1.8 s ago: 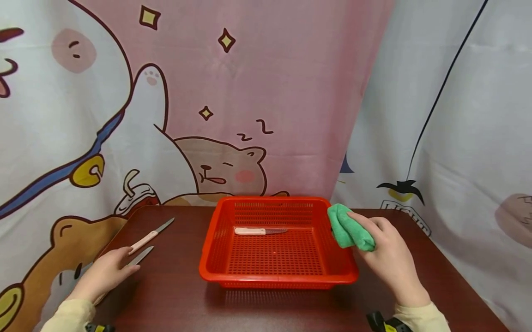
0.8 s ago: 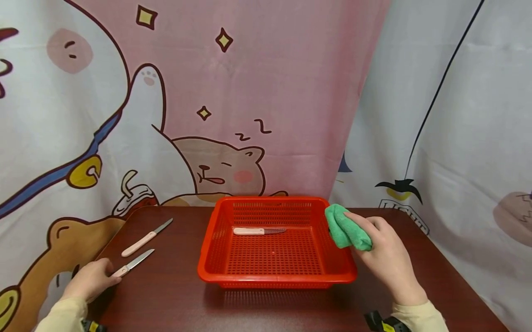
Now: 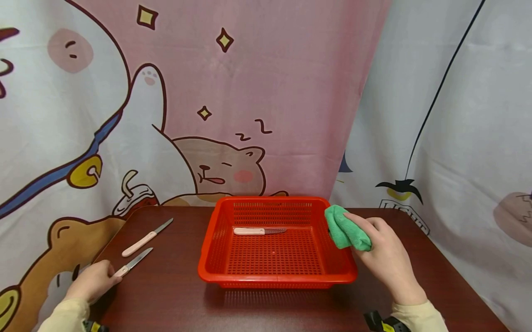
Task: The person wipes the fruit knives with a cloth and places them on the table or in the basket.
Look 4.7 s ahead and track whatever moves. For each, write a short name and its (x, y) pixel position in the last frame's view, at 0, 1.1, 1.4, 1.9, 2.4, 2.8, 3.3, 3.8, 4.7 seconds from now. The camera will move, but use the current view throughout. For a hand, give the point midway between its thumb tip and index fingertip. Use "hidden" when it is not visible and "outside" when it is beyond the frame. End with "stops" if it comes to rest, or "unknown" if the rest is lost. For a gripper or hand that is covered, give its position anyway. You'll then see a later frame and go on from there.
green cloth: hidden (346, 229) (342, 229) (333, 228) (319, 226) (307, 224) (290, 226) (270, 235) (285, 225)
fruit knife with pale handle: (125, 268) (122, 264) (130, 254) (149, 239) (169, 224) (192, 218) (223, 216) (247, 223) (256, 225)
left hand: (121, 281) (121, 274) (130, 263) (153, 246) (173, 232) (196, 227) (228, 226) (257, 229) (262, 233)

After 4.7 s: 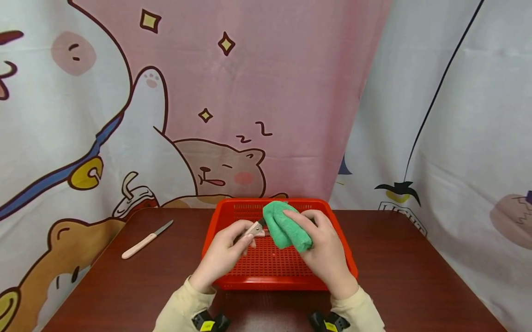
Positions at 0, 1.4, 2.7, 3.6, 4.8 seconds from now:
green cloth: (285, 227) (275, 236) (300, 221) (295, 226) (277, 238)
right hand: (297, 226) (286, 234) (312, 221) (309, 225) (289, 235)

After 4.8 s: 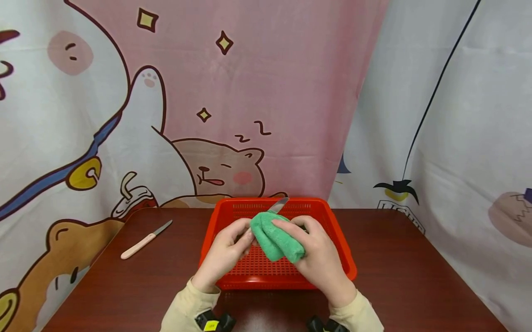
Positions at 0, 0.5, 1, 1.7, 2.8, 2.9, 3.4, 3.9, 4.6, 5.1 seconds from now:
green cloth: (276, 237) (291, 226) (302, 219) (313, 213) (286, 229) (282, 232) (274, 234) (290, 223) (310, 214) (303, 219)
left hand: (264, 234) (267, 234) (266, 235) (265, 235) (252, 221) stops
right hand: (288, 234) (304, 226) (315, 220) (325, 216) (300, 229) (295, 231) (287, 235) (302, 225) (321, 217) (315, 220)

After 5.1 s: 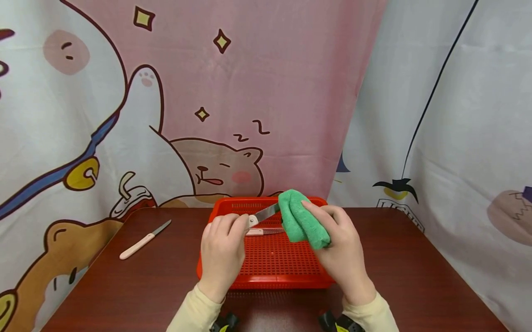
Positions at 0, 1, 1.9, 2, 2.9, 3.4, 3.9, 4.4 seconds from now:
green cloth: (302, 219) (273, 237) (293, 222) (296, 220) (318, 213) (283, 231) (273, 236) (274, 236)
right hand: (314, 220) (286, 236) (306, 223) (309, 221) (329, 215) (297, 231) (287, 236) (286, 236)

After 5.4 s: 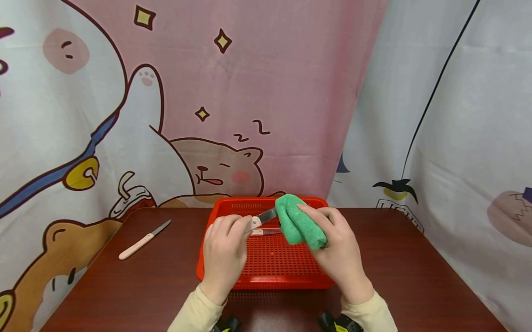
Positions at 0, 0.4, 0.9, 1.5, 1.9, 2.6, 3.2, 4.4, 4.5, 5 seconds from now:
green cloth: (298, 221) (317, 217) (337, 221) (356, 223) stops
fruit knife with pale handle: (257, 221) (254, 220) (254, 213) (263, 202) (270, 198) (277, 207) (275, 217) (269, 236) stops
left hand: (258, 223) (255, 223) (254, 220) (264, 209) (272, 204) (280, 211) (277, 221) (273, 238) (273, 239) (269, 242)
right hand: (312, 223) (329, 219) (351, 224) (370, 227) stops

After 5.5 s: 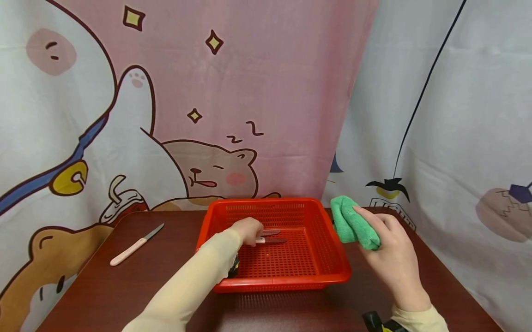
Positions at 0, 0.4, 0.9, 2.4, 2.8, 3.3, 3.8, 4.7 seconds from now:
green cloth: (353, 222) (353, 222) (353, 222) (354, 222) (355, 222) (353, 222) (351, 223) (341, 227)
left hand: (261, 244) (263, 244) (266, 244) (281, 197) (269, 190) (230, 194) (192, 203) (160, 229)
right hand: (366, 225) (366, 225) (366, 225) (367, 225) (367, 225) (365, 226) (363, 226) (353, 229)

